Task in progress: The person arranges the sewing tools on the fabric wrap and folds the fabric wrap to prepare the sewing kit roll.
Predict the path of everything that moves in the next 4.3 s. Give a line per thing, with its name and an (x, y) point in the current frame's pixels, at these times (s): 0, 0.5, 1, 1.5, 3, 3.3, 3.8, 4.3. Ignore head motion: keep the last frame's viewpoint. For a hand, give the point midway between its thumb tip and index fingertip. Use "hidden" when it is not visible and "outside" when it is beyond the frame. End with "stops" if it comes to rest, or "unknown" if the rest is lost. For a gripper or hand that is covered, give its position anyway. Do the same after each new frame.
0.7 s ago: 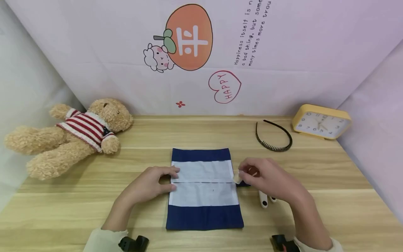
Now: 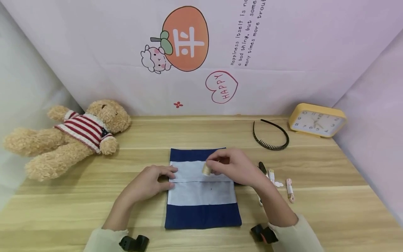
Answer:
gold thimble: (207, 170) (184, 168) (176, 171) (178, 173) (178, 182) stops
left hand: (179, 182) (179, 181) (177, 183) (177, 179) (178, 179) (179, 178) (183, 169) (191, 175)
right hand: (210, 165) (187, 163) (180, 166) (181, 170) (182, 176) (182, 174) (206, 162) (239, 157)

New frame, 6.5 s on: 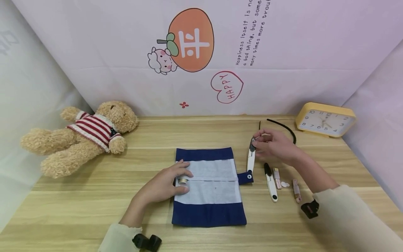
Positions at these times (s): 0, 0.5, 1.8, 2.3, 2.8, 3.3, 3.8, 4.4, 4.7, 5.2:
white thread snips with black cap: (251, 157) (238, 148) (197, 159) (198, 163) (197, 173) (197, 178) stops
left hand: (194, 184) (194, 184) (195, 182) (195, 182) (195, 182) (196, 182) (195, 183) (196, 170) (203, 171) (205, 182)
right hand: (257, 141) (245, 132) (206, 142) (203, 147) (201, 155) (202, 161) (202, 164) (217, 154) (236, 154) (263, 160)

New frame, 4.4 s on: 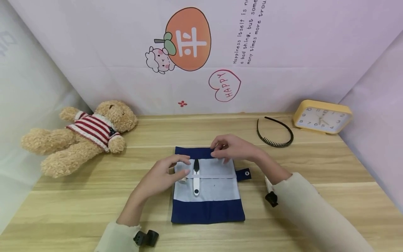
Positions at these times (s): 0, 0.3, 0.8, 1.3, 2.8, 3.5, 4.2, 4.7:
white thread snips with black cap: (268, 183) (268, 183) (268, 183) (270, 180) (252, 159) (231, 150) (213, 152) (210, 158)
left hand: (195, 168) (201, 169) (204, 180) (204, 183) stops
right hand: (215, 153) (234, 152) (261, 158) (269, 164) (255, 142) (237, 134) (221, 138) (216, 142)

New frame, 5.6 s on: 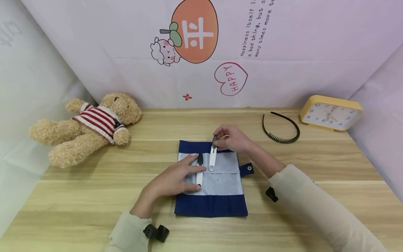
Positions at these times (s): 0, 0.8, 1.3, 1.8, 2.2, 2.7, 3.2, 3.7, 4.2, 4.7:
white thread snips with black cap: (213, 155) (212, 153) (212, 152) (211, 155) (210, 163) (210, 170) (210, 173) stops
left hand: (207, 179) (207, 180) (206, 181) (206, 181) (207, 181) (207, 181) (207, 181) (206, 170) (214, 171) (216, 173)
right hand: (218, 139) (219, 140) (219, 138) (216, 141) (213, 149) (213, 155) (213, 158) (233, 151) (268, 156) (279, 164)

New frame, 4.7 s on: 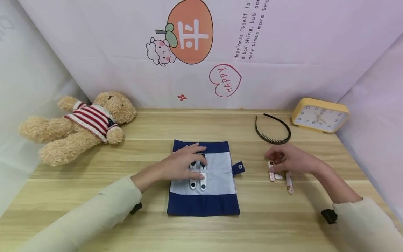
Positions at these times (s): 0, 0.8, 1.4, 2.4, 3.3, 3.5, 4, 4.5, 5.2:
folded pink measuring tape: (271, 172) (263, 153) (223, 151) (214, 163) (212, 173) stops
small white needle threader: (278, 176) (278, 176) (278, 176) (278, 176) (278, 176) (278, 176) (278, 176) (278, 176) (264, 163)
left hand: (209, 173) (211, 174) (211, 175) (212, 175) (211, 175) (211, 175) (211, 174) (217, 170) (219, 172)
right hand: (270, 164) (265, 146) (230, 144) (220, 157) (215, 164) (216, 164) (219, 161) (258, 159) (277, 172)

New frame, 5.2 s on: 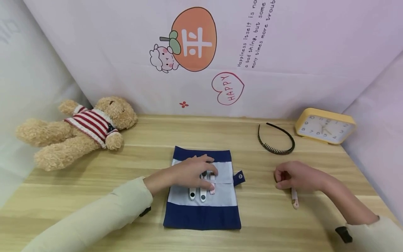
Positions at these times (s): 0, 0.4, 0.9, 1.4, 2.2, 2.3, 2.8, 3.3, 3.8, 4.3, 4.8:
small white needle threader: (267, 173) (260, 165) (229, 160) (222, 170) (220, 179) (219, 181) (218, 184) stops
right hand: (280, 183) (260, 164) (236, 156) (226, 167) (223, 173) (222, 174) (221, 176) (223, 172) (254, 169) (291, 181) (299, 190)

